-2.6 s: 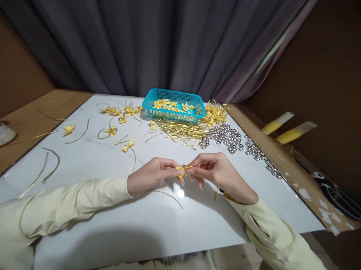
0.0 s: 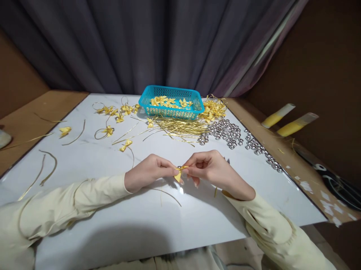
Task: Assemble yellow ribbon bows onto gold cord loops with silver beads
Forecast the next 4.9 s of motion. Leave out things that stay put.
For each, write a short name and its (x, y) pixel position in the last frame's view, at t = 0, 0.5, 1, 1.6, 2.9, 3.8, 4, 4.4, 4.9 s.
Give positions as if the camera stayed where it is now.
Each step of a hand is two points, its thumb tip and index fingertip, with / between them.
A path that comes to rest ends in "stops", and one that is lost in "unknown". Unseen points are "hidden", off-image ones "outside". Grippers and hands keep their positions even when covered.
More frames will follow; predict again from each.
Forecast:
yellow ribbon bow with gold cord and silver bead: (179, 173) (180, 169) (180, 171) (179, 167) (179, 165) (178, 161) stops
left hand: (183, 172)/(183, 180) (180, 171)/(181, 179) (180, 172)/(182, 180) (179, 169)/(183, 177) (178, 166)/(182, 176) (175, 163)/(179, 172) (176, 163)/(177, 171) (176, 162)/(178, 170) (174, 162)/(174, 170)
right hand: (180, 172)/(186, 174) (186, 163)/(184, 161) (193, 168)/(188, 167) (187, 176)/(184, 183) (190, 178)/(186, 187) (184, 173)/(184, 185) (185, 174)/(182, 183) (183, 175)/(180, 184) (183, 174)/(179, 183)

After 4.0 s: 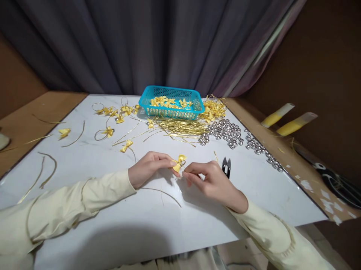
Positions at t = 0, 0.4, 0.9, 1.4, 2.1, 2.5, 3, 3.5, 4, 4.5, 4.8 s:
left hand: (178, 164)/(179, 172) (177, 162)/(179, 171) (175, 163)/(176, 171) (175, 163)/(174, 171) (176, 165)/(175, 172) (177, 165)/(175, 175) (176, 157)/(174, 169) (176, 157)/(172, 169) (176, 159)/(172, 170) (178, 164)/(175, 171) (177, 161)/(175, 171)
right hand: (187, 175)/(184, 184) (184, 176)/(181, 185) (185, 175)/(181, 184) (185, 175)/(182, 184) (185, 176)/(178, 181) (184, 175)/(179, 182) (181, 164)/(181, 174) (183, 170)/(178, 179) (186, 172)/(180, 177) (187, 176)/(181, 180) (184, 170)/(180, 173)

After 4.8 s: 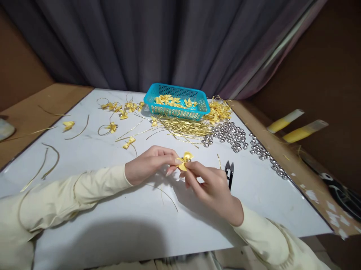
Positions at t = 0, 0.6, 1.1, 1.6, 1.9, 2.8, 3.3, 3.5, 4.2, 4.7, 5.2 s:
yellow ribbon bow with gold cord and silver bead: (185, 161) (182, 163) (182, 167) (181, 176) (182, 178) (181, 179) (186, 184) (186, 183) (186, 181) (183, 178) (182, 175)
left hand: (181, 161)/(178, 171) (180, 162)/(178, 169) (179, 166)/(176, 173) (183, 174)/(176, 180) (184, 175)/(178, 181) (182, 175)/(174, 181) (185, 181)/(177, 187) (185, 180)/(180, 187) (186, 181)/(182, 184) (184, 173)/(183, 177) (184, 173)/(181, 187)
right hand: (188, 171)/(183, 174) (187, 176)/(181, 177) (188, 171)/(184, 175) (187, 166)/(185, 163) (181, 168)/(184, 172) (179, 166)/(184, 175) (188, 152)/(188, 167) (195, 141)/(195, 155) (189, 177)/(189, 187) (190, 175)/(192, 189) (202, 175)/(196, 186)

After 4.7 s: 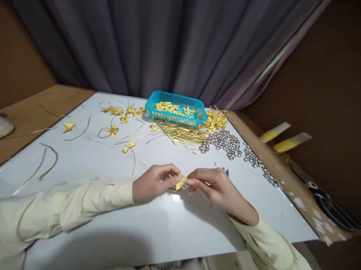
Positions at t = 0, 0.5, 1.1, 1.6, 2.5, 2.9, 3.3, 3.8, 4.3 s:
yellow ribbon bow with gold cord and silver bead: (181, 183) (180, 180) (186, 182) (188, 181) (186, 180) (186, 183) (186, 184) (185, 184) (185, 187)
left hand: (182, 177)/(181, 182) (182, 178)/(178, 191) (181, 186)/(185, 197) (185, 185)/(187, 197) (185, 184)/(186, 192) (184, 185)/(181, 197) (185, 187)/(180, 197) stops
right hand: (188, 180)/(189, 193) (199, 180)/(193, 191) (187, 192)/(182, 194) (186, 192)/(181, 193) (186, 191)/(187, 188) (192, 189)/(187, 191) (192, 192)/(190, 194) (190, 195)/(190, 192) (195, 193)/(187, 187)

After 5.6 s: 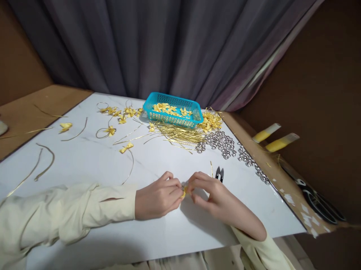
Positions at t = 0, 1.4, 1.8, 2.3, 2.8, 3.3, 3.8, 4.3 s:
right hand: (195, 192)/(189, 199) (193, 191)/(186, 194) (195, 195)/(189, 197) (187, 203)/(191, 209) (190, 193)/(187, 192) (191, 190)/(185, 186) (192, 189)/(185, 188) (195, 190)/(188, 189)

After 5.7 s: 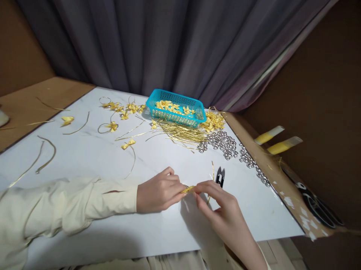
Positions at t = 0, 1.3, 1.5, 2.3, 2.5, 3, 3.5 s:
left hand: (186, 192)/(182, 197) (185, 189)/(174, 198) (184, 189)/(173, 197) (184, 193)/(173, 201) (185, 194)/(178, 199) (185, 193)/(181, 197) (184, 191)/(182, 195)
right hand: (198, 194)/(192, 197) (190, 195)/(193, 201) (194, 191)/(193, 196) (196, 191)/(188, 192) (197, 193)/(188, 195) (197, 199)/(185, 200) (197, 196)/(190, 201)

